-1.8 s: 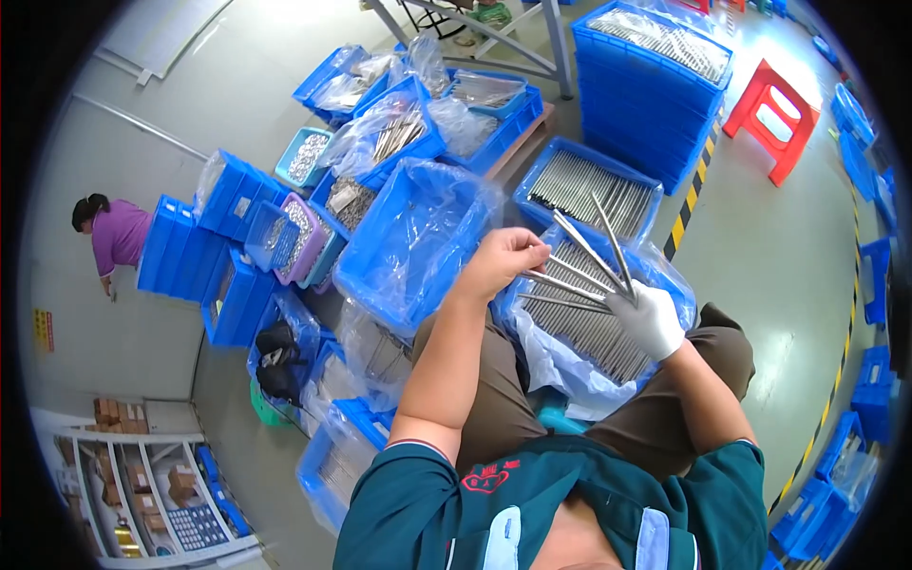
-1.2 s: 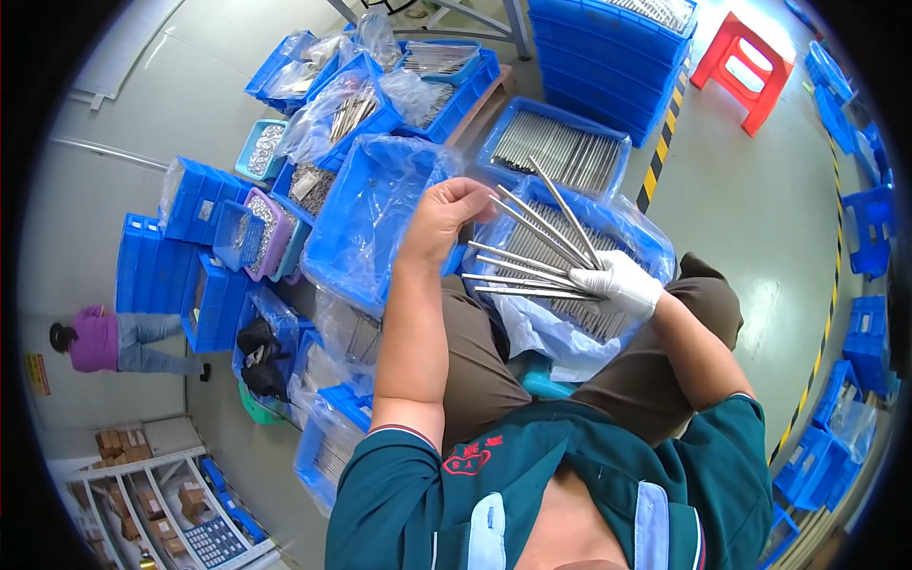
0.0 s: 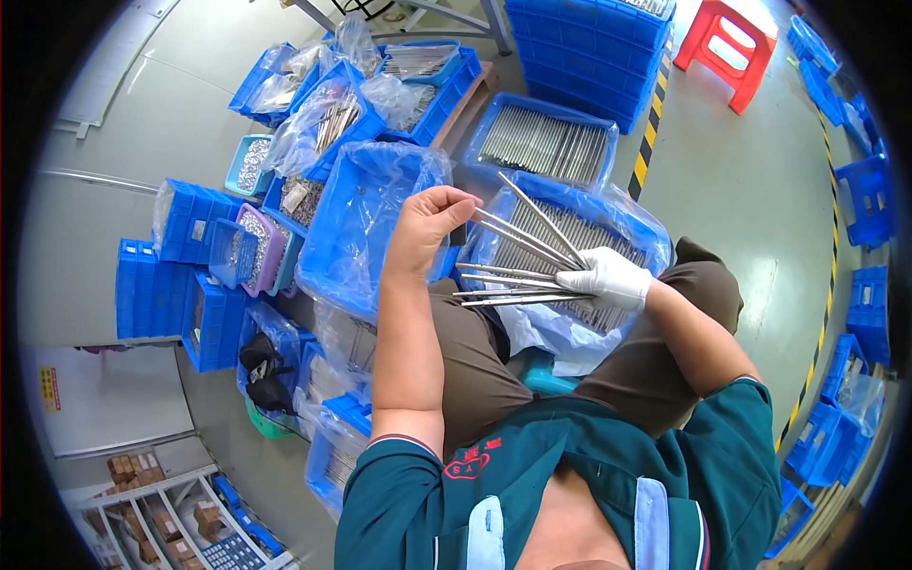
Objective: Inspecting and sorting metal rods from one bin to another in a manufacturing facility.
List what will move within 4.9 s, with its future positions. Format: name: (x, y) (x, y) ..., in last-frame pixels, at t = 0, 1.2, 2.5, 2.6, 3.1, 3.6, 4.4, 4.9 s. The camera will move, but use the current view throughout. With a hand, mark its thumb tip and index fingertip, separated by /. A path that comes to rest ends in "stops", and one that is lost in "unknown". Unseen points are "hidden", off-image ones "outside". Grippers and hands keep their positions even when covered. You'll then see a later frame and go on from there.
bunch of steel rods: (530, 258) (531, 286) (555, 145) (556, 145) (561, 148) (555, 146) hidden hidden
left hand: (472, 205)/(477, 202) (496, 219)/(501, 220) (412, 184)/(431, 197) (413, 182)/(433, 196) (411, 186)/(430, 200) (413, 187)/(434, 200) (413, 187)/(436, 200) (430, 188)/(446, 190)
right hand: (556, 278)/(566, 290) (555, 303)/(575, 313) (548, 157)/(544, 159) (545, 157)/(542, 159) (564, 161)/(570, 166) (552, 158)/(565, 159) (547, 155)/(549, 145) (611, 230)/(611, 237)

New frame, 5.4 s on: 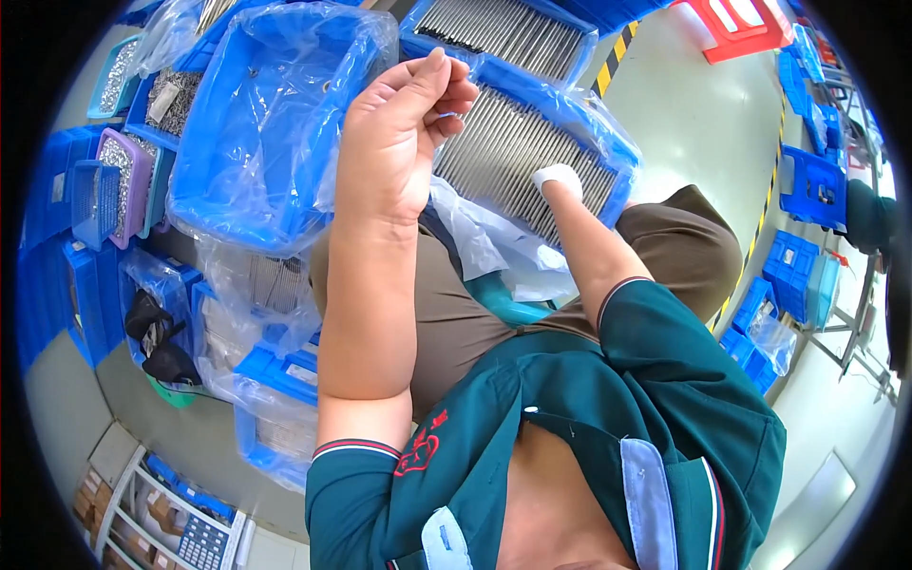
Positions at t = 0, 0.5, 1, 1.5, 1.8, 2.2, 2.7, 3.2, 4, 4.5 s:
bunch of steel rods: hidden hidden hidden hidden hidden hidden (555, 163) (550, 155) (638, 79) (603, 97)
small metal ring gauge: hidden hidden hidden hidden (428, 51) (427, 45) (436, 51) (455, 56) (481, 65) hidden
left hand: (433, 60)/(453, 70) (406, 60)/(433, 67) (434, 45)/(467, 54) (440, 39)/(469, 52) (409, 40)/(436, 50) (407, 35)/(435, 43) (425, 37)/(448, 50) (448, 73)/(459, 88) (468, 59)/(485, 66) (533, 91)/(541, 71)

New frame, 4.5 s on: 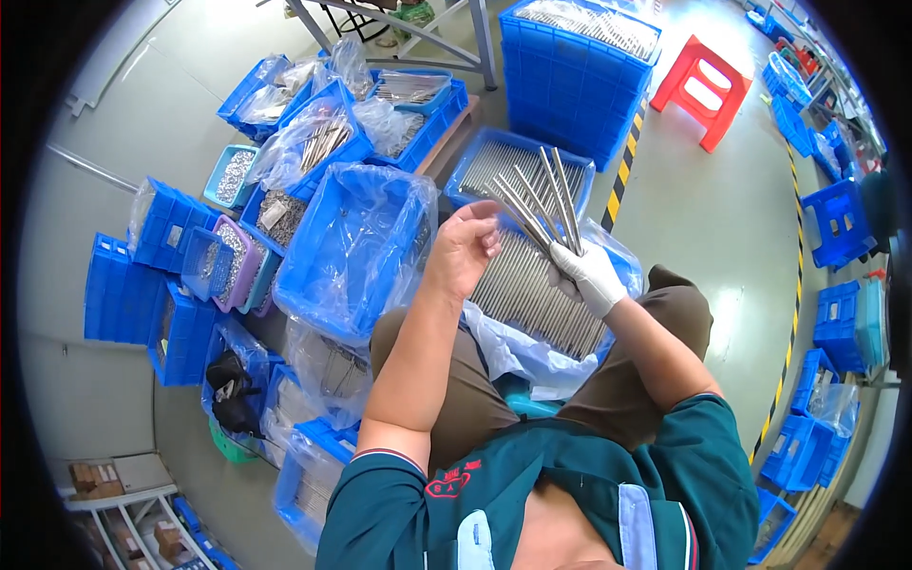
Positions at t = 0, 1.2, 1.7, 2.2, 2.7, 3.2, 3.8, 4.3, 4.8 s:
bunch of steel rods: (546, 215) (540, 231) (532, 250) (583, 223) (619, 204) (651, 200) (572, 237) (520, 335) (509, 267)
left hand: (488, 222)/(495, 208) (507, 223)/(507, 224) (487, 208)/(492, 217) (444, 189)/(438, 197) (604, 256)/(598, 243) (519, 208)/(568, 216) (513, 222)/(529, 241) (519, 265)/(512, 279) (438, 210)/(450, 212)
right hand: (554, 246)/(553, 262) (552, 258)/(547, 270) (546, 272)/(541, 287) (568, 250)/(571, 266) (608, 201)/(590, 213) (594, 205)/(594, 208) (633, 168)/(612, 168) (549, 347)/(535, 376) (531, 303)/(539, 310)

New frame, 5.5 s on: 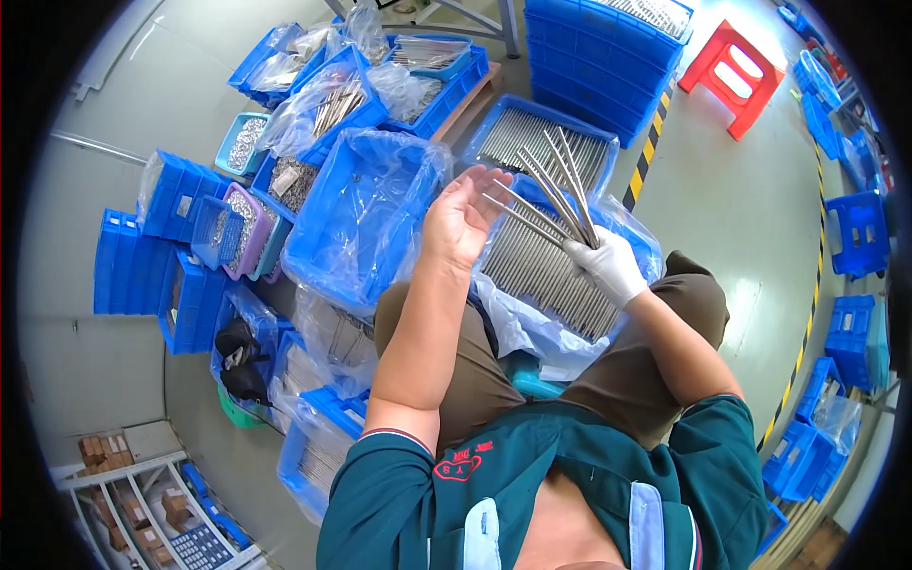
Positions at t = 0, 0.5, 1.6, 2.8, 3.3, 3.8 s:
bunch of steel rods: (557, 208) (559, 199) (564, 197) (549, 224) (548, 225) (544, 230)
left hand: (468, 177)/(482, 171) (489, 181)/(490, 162) (494, 179)/(497, 176) (489, 175)/(495, 178) (497, 186)/(497, 188) (494, 182)/(497, 179)
right hand: (568, 243)/(571, 250) (570, 238)/(573, 244) (579, 239)/(591, 240) (571, 255)/(577, 265) (573, 257)/(574, 270) (570, 259)/(569, 271)

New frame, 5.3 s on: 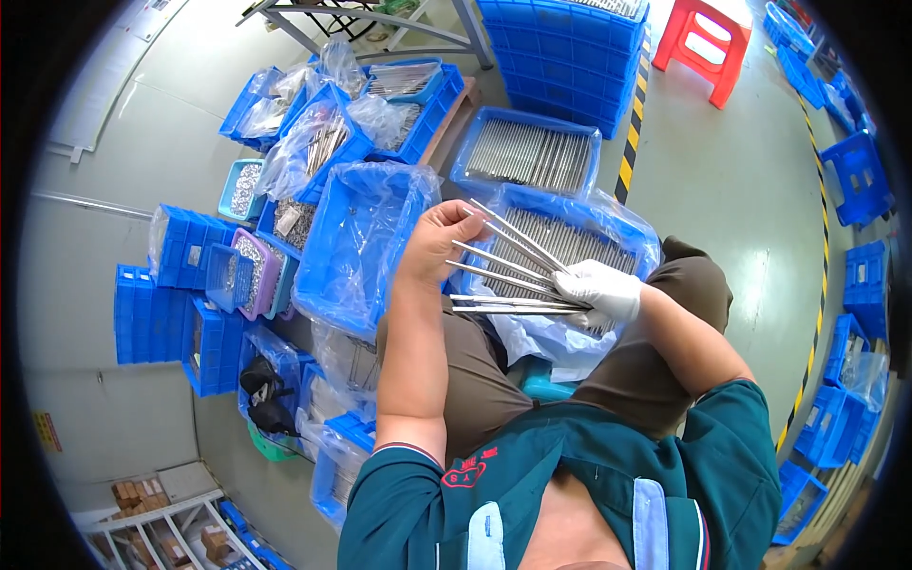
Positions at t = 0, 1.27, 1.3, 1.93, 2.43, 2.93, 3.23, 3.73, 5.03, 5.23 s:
bunch of steel rods: (520, 272) (513, 285) (513, 284) (562, 168) (551, 162) (597, 153) (567, 161) hidden hidden hidden
left hand: (472, 214)/(475, 213) (482, 230)/(484, 226) (482, 229)/(483, 225) (429, 196)/(438, 198) (400, 206)/(418, 214) (404, 200)/(422, 213) (398, 209)/(416, 221) (401, 206)/(419, 219) (404, 215)/(416, 217) (396, 214)/(409, 215)
right hand: (553, 275)/(563, 307) (545, 289)/(560, 316) (545, 288)/(561, 316) (558, 185)/(550, 190) (545, 174)/(540, 174) (574, 176)/(577, 178) (563, 165)/(568, 162) (561, 173)/(571, 158) (564, 273)/(578, 273) (569, 269)/(582, 268)

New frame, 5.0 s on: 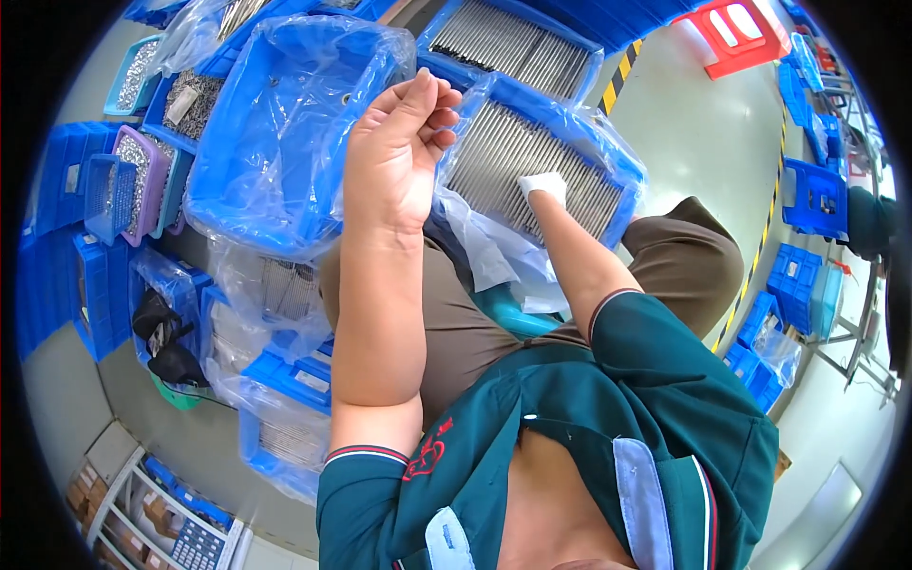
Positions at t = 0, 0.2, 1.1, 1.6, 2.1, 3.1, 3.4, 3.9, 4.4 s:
bunch of steel rods: hidden hidden (557, 199) (667, 119) (650, 88) (604, 135) (591, 137) (596, 152) (610, 137)
single steel rod: hidden hidden hidden hidden hidden (564, 126) (557, 147) (529, 119) (502, 44)
left hand: (424, 77)/(439, 84) (414, 73)/(431, 79) (432, 73)/(445, 80) (521, 95)/(543, 111) (492, 69)/(509, 83) (514, 105)/(523, 95) (538, 97)/(532, 99) (448, 37)/(453, 44) (386, 63)/(399, 65)
right hand: (530, 182)/(544, 184) (536, 179)/(549, 180) (560, 172)/(561, 184) (699, 95)/(679, 107) (631, 134)/(601, 150) (606, 177)/(600, 185) (594, 185)/(587, 193) (600, 201)/(595, 210) (612, 194)/(595, 184)

